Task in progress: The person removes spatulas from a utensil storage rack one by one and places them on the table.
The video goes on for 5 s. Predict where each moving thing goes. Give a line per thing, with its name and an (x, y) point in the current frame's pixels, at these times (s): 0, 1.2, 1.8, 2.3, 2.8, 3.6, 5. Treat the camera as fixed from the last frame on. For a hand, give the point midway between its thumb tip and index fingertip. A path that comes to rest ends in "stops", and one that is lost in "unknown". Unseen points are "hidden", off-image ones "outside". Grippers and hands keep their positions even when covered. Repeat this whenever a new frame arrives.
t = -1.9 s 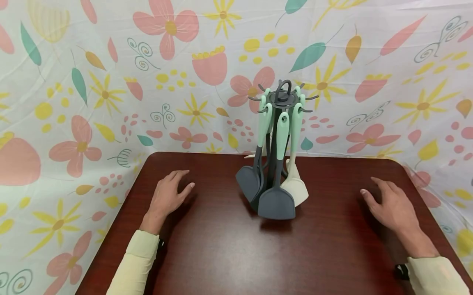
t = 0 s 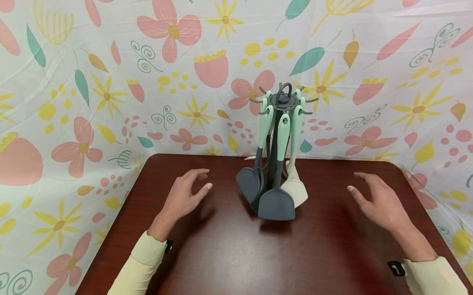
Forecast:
left hand: (218, 178) (237, 185) (245, 188) (251, 189) (259, 192) (266, 186) (278, 167)
right hand: (361, 180) (346, 178) (343, 178) (340, 180) (331, 183) (326, 183) (311, 177)

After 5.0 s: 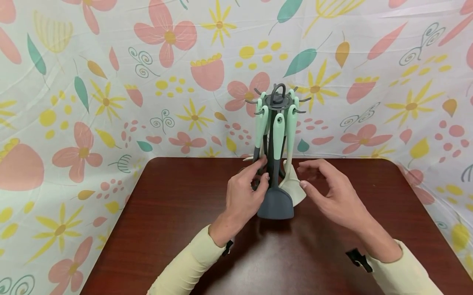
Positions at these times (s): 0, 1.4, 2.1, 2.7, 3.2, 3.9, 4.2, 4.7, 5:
cream spatula with mint handle: (289, 166) (289, 166) (282, 168) (281, 168) (283, 167) (288, 167) (291, 168) (296, 168) (300, 169)
right hand: (307, 175) (293, 171) (288, 173) (289, 175) (290, 174) (293, 175) (295, 176) (301, 176) (305, 177)

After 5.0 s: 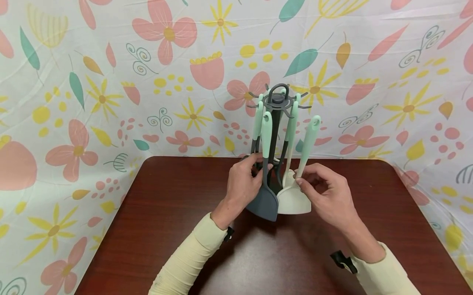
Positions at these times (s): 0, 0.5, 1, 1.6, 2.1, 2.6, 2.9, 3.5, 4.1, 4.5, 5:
cream spatula with mint handle: (300, 170) (306, 171) (309, 174) (311, 179) (310, 180) (311, 184) (312, 188) (314, 192) (315, 196) (315, 201) (313, 205)
right hand: (304, 178) (309, 181) (312, 182) (315, 186) (314, 187) (316, 190) (317, 193) (320, 195) (322, 196) (322, 198) (320, 201)

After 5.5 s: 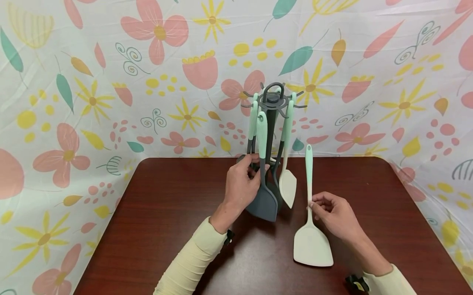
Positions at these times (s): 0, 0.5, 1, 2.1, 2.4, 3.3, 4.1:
cream spatula with mint handle: (310, 209) (309, 211) (307, 213) (305, 219) stops
right hand: (317, 203) (316, 205) (314, 207) (312, 211) stops

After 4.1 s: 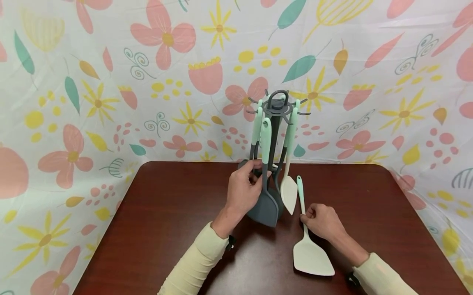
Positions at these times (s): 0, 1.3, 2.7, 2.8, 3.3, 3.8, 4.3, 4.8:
right hand: (312, 219) (313, 219) (318, 202) (317, 201) (310, 200) (309, 200) (298, 192) (282, 182)

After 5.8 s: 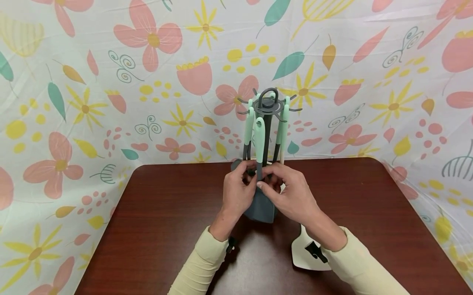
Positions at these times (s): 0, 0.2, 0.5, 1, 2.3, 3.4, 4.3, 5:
dark gray spatula with mint handle: (259, 175) (259, 174) (260, 174) (260, 174) (259, 175) (270, 177) (286, 181) (296, 185)
right hand: (266, 180) (267, 180) (268, 180) (267, 179) (266, 180) (277, 183) (293, 187) (303, 189)

